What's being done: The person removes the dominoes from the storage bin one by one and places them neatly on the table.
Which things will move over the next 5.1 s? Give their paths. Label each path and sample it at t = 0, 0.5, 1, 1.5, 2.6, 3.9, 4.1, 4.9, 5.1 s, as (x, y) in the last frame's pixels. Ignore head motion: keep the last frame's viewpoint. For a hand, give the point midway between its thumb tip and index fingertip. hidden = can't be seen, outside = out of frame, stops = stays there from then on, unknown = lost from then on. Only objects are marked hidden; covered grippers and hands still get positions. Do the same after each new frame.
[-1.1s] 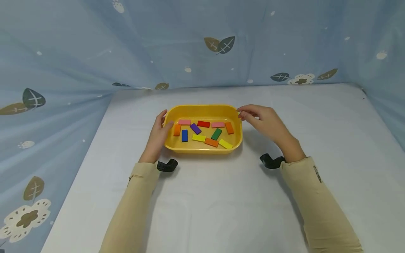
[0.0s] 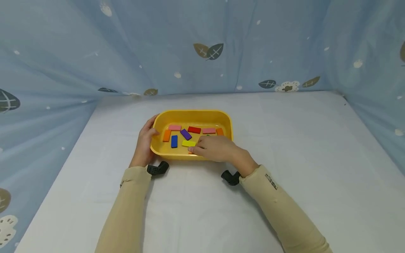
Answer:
orange domino: (199, 149) (197, 150) (195, 151) (201, 134) (235, 111) (236, 125) stops
right hand: (193, 154) (193, 157) (194, 155) (196, 137) (232, 109) (236, 125) (236, 124) (223, 112) (215, 118)

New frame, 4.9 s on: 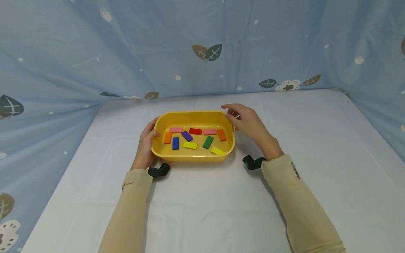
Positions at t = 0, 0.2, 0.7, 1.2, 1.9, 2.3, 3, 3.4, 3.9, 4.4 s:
yellow domino: (218, 151) (218, 151) (218, 151) hidden hidden (208, 152) (215, 127) (229, 112) (241, 111) (245, 120)
right hand: (223, 112) (215, 118) (206, 143) (214, 153) (208, 155) (208, 153) (213, 124) (227, 111) (239, 109) (246, 119)

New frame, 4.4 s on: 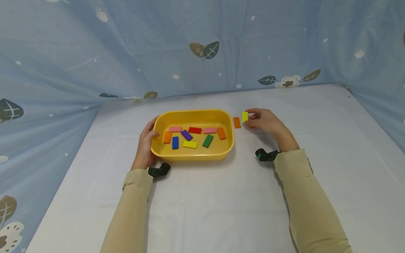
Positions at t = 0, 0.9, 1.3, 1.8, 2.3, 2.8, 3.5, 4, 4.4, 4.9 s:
right hand: (245, 117) (243, 123) (243, 122) (244, 122) (244, 118) (237, 111) (219, 121) (216, 130) (217, 141) (220, 145)

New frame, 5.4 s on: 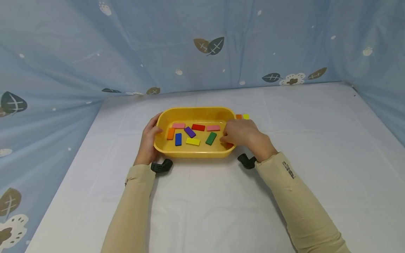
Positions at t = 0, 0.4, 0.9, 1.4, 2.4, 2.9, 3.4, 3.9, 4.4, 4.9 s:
orange domino: (227, 145) (230, 145) (221, 145) (221, 145) hidden hidden (205, 148) (205, 139) (206, 132) (216, 120)
right hand: (225, 144) (225, 146) (223, 139) (213, 137) (213, 149) (211, 153) (203, 150) (204, 141) (201, 131) (212, 119)

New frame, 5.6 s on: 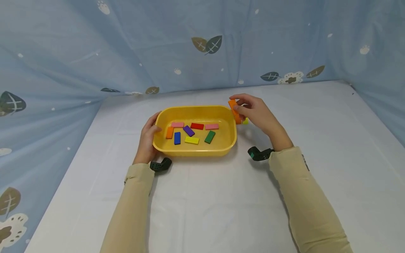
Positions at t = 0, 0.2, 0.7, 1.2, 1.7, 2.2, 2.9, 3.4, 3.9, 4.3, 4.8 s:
orange domino: (234, 107) (240, 106) (247, 107) (249, 110) (251, 112) (252, 113) (253, 117) stops
right hand: (231, 102) (237, 101) (245, 102) (250, 107) (251, 109) (252, 112) (252, 117) stops

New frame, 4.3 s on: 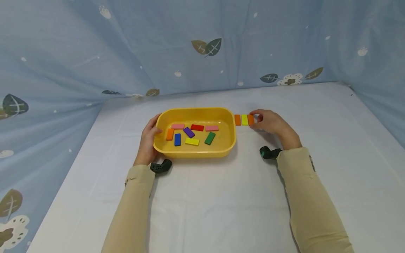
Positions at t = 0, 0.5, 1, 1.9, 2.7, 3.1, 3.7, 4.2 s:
right hand: (251, 120) (251, 120) (251, 119) (239, 101) (205, 119) (202, 129) (205, 141) (209, 146)

